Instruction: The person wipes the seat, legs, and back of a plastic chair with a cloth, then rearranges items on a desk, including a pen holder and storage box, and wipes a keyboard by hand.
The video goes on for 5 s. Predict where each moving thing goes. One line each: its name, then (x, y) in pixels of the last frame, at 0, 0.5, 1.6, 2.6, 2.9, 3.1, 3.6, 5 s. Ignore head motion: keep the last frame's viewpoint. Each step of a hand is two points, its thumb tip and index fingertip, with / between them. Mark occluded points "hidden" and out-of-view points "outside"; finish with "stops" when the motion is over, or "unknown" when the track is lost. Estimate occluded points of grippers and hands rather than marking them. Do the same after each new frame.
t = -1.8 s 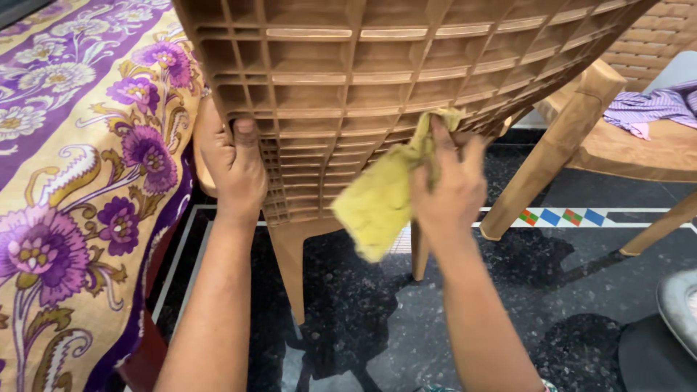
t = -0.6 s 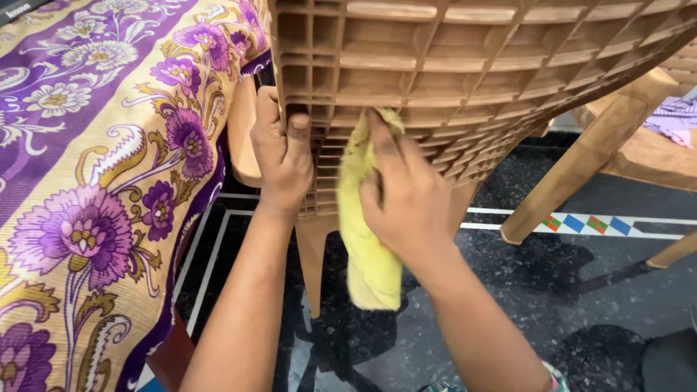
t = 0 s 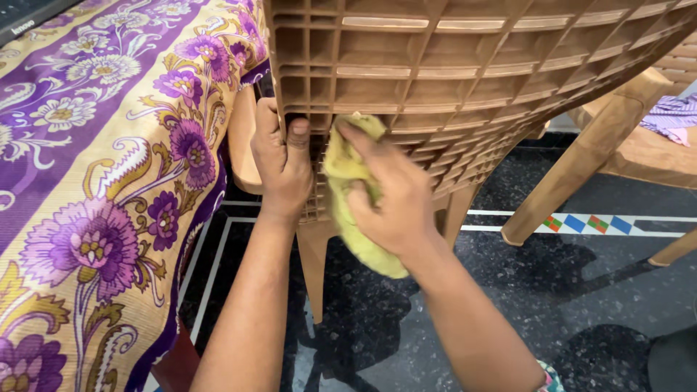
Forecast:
yellow cloth: (357, 196) (388, 171) (382, 169) (489, 174) (511, 167) (546, 163) (550, 171) (592, 177)
left hand: (303, 119)/(299, 113) (302, 117)/(301, 106) (299, 114)/(298, 99) (345, 115)/(312, 103) (491, 43)/outside (478, 44)/outside (455, 50)/outside (434, 63)/outside
right hand: (368, 181)/(357, 126) (409, 152)/(419, 90) (426, 153)/(419, 97) (539, 129)/(563, 72) (530, 151)/(563, 89) (556, 158)/(592, 100) (587, 152)/(623, 87) (618, 146)/(645, 95)

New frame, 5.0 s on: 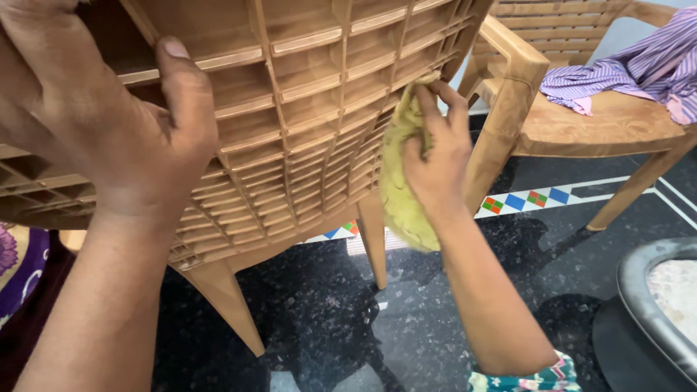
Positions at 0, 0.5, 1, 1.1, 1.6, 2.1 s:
yellow cloth: (403, 172) (376, 179) (368, 172) (360, 181) (373, 168) (373, 183)
left hand: (149, 83)/(60, 3) (148, 74)/(68, 13) (167, 78)/(96, 18) (167, 77)/(100, 17) (152, 67)/(112, 21) (163, 57)/(106, 8)
right hand: (422, 137)/(423, 85) (400, 150)/(398, 96) (387, 160)/(394, 111) (382, 163)/(387, 114) (392, 154)/(392, 110) (399, 153)/(387, 122)

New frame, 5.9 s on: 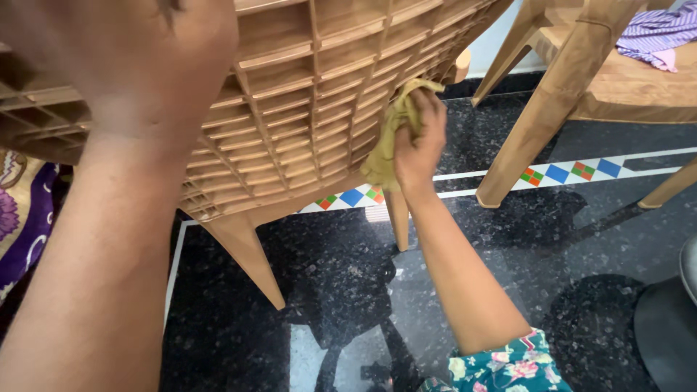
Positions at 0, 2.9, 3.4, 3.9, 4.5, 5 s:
yellow cloth: (392, 136) (387, 158) (321, 196) (304, 203) (251, 203) (218, 215)
right hand: (407, 129)/(410, 88) (412, 139)/(425, 115) (338, 183)/(335, 150) (317, 185)/(302, 163) (263, 192)/(245, 170) (223, 210)/(200, 178)

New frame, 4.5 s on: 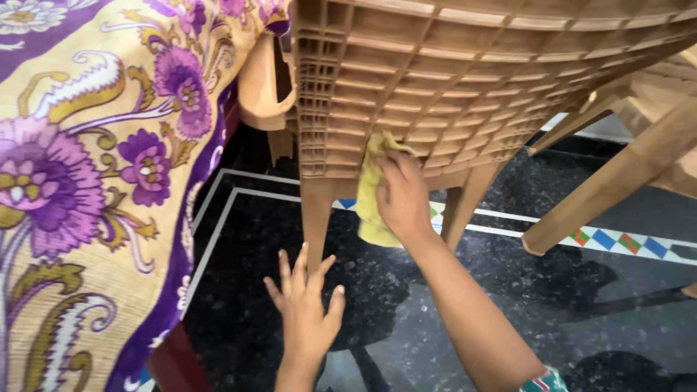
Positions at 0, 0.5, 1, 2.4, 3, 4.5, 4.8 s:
yellow cloth: (375, 191) (342, 194) (328, 197) (383, 199) (413, 188) (471, 196) (458, 188)
left hand: (340, 291)/(331, 258) (340, 286)/(328, 261) (345, 290)/(335, 268) (347, 294)/(337, 270) (345, 291)/(335, 270) (346, 297)/(341, 275) (344, 298)/(340, 275)
right hand: (387, 183)/(380, 157) (347, 190)/(338, 155) (335, 198)/(327, 162) (400, 198)/(402, 163) (420, 194)/(433, 163) (483, 187)/(491, 149) (488, 190)/(497, 155)

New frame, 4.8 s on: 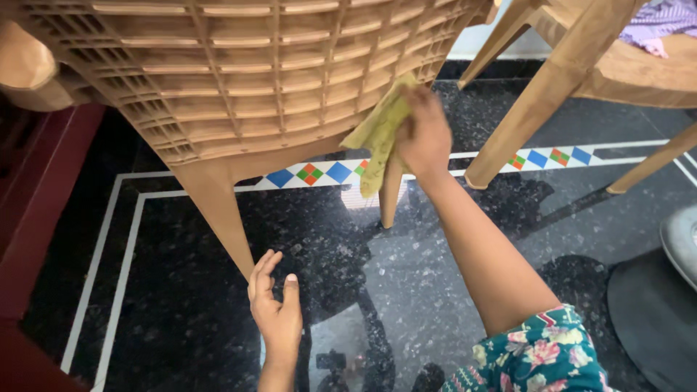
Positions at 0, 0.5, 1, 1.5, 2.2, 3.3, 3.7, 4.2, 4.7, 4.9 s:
yellow cloth: (381, 131) (381, 145) (372, 143) (343, 158) (314, 172) (293, 193) (292, 191) (273, 200) (242, 220) (238, 239)
left hand: (290, 278)/(279, 257) (289, 278)/(277, 257) (286, 276)/(271, 253) (286, 276)/(274, 254) (285, 278)/(277, 254) (230, 176)/(147, 155) (246, 196)/(178, 160) (232, 198)/(178, 156) (229, 198)/(217, 156) (224, 180)/(221, 162)
right hand: (411, 125)/(412, 85) (400, 145)/(400, 97) (387, 148)/(381, 111) (366, 159)/(353, 115) (345, 168)/(329, 125) (310, 184)/(290, 149) (305, 194)/(287, 160) (291, 201)/(274, 163) (263, 216)/(239, 188) (250, 230)/(235, 209)

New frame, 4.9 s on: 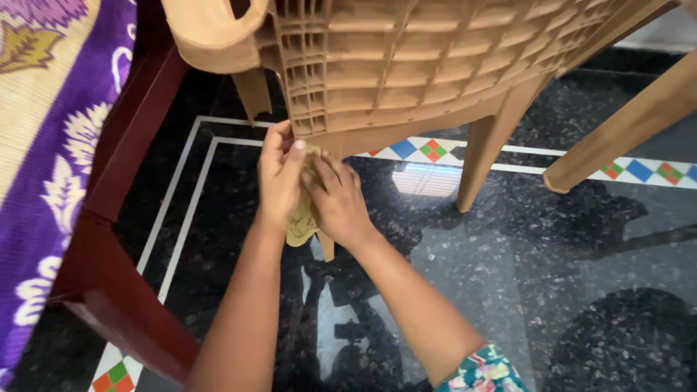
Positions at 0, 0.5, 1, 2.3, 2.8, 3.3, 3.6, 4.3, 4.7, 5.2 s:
yellow cloth: (304, 207) (329, 191) (465, 133) (475, 120) (358, 166) (341, 209) (346, 187) (409, 174) (602, 147) hidden
left hand: (301, 143)/(299, 124) (306, 127)/(301, 123) (289, 132)/(288, 122) (289, 134)/(284, 118) (296, 131)/(304, 129) (301, 134)/(305, 130) (299, 136)/(305, 132) (287, 131)/(286, 127) (278, 156)/(265, 145) unknown
right hand: (317, 200)/(305, 176) (330, 187)/(331, 159) (404, 140)/(448, 109) (490, 125)/(493, 117) (354, 170)/(362, 155) (340, 217)/(347, 199) (318, 212)/(344, 191) (425, 172)/(437, 155) (631, 137)/(689, 112) unknown

